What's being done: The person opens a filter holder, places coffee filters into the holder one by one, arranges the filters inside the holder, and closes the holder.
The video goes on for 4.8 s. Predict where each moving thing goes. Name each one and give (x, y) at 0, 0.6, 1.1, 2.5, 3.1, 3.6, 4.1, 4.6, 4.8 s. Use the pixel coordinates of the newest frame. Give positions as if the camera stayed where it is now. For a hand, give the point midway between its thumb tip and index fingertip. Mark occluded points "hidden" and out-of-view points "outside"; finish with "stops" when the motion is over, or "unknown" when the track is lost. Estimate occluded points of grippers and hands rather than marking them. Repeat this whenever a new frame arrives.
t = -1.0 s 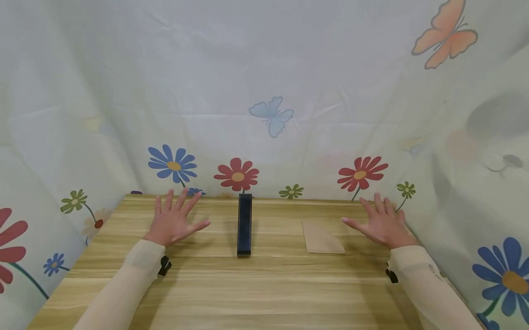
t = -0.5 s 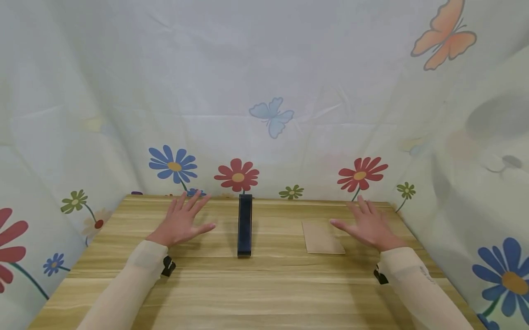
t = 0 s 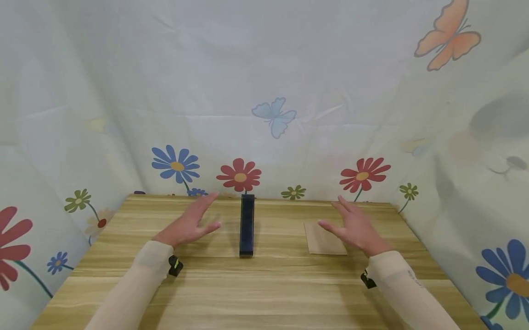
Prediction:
black filter holder with translucent hinged lid: (247, 225) (247, 225) (247, 225) (248, 225) (248, 225) (249, 225) (251, 224) (254, 229) (255, 233)
left hand: (225, 208) (232, 208) (239, 208) (252, 199) (256, 203) (259, 204) (259, 204) (258, 211) (258, 215)
right hand: (329, 211) (309, 214) (284, 218) (249, 225) (248, 227) (248, 229) (253, 231) (260, 239) (264, 242)

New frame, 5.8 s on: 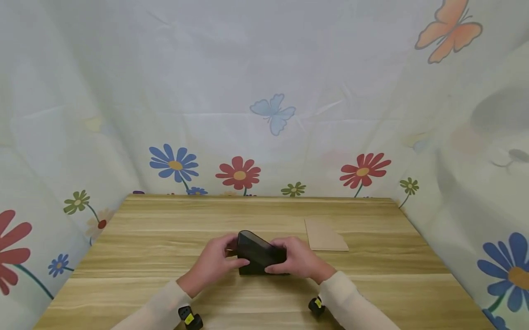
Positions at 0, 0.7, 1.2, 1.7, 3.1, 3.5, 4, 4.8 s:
black filter holder with translucent hinged lid: (260, 256) (258, 261) (258, 261) (257, 261) (259, 267) stops
left hand: (254, 247) (252, 255) (253, 255) stops
right hand: (268, 260) (264, 265) (264, 264) (261, 263) (239, 244) (250, 240) (272, 234) (307, 237)

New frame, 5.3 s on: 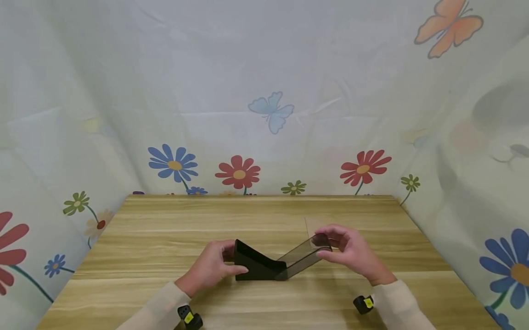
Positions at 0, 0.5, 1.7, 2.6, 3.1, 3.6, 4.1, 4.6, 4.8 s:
right hand: (319, 241) (321, 243) (324, 217) (321, 224) stops

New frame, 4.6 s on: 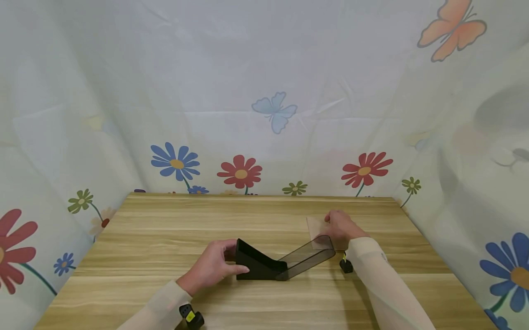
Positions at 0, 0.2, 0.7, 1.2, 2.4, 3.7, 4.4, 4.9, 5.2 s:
brown paper coffee filter: (321, 232) (321, 232) (320, 230) (321, 228) (321, 225) (316, 213) (294, 218) (282, 231) (275, 239)
right hand: (323, 226) (323, 226) (323, 229) (322, 223) (325, 226) (317, 208) (298, 214) (289, 228) (281, 236)

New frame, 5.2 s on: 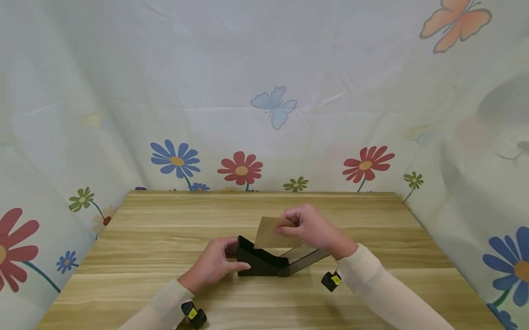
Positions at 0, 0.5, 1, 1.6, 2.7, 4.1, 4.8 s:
brown paper coffee filter: (276, 235) (271, 242) (268, 245) (262, 249) (255, 252) (257, 253) (266, 255)
right hand: (281, 232) (275, 237) (275, 243) (269, 246) (265, 255) (264, 256) (265, 243)

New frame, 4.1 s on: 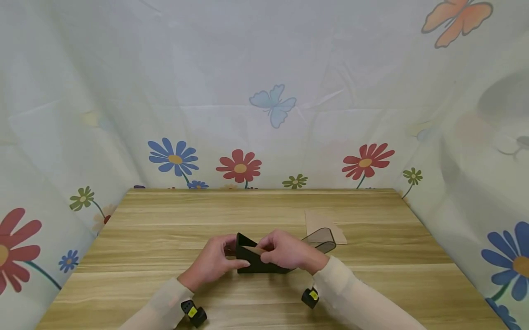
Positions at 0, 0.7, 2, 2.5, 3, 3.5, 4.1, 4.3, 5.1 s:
brown paper coffee filter: (324, 229) (324, 229) (324, 229) (324, 229) (320, 228) (317, 228) (315, 225) stops
right hand: (263, 255) (264, 242) (320, 210) (319, 220) (318, 220) (320, 221) (319, 218) (318, 217) (322, 221)

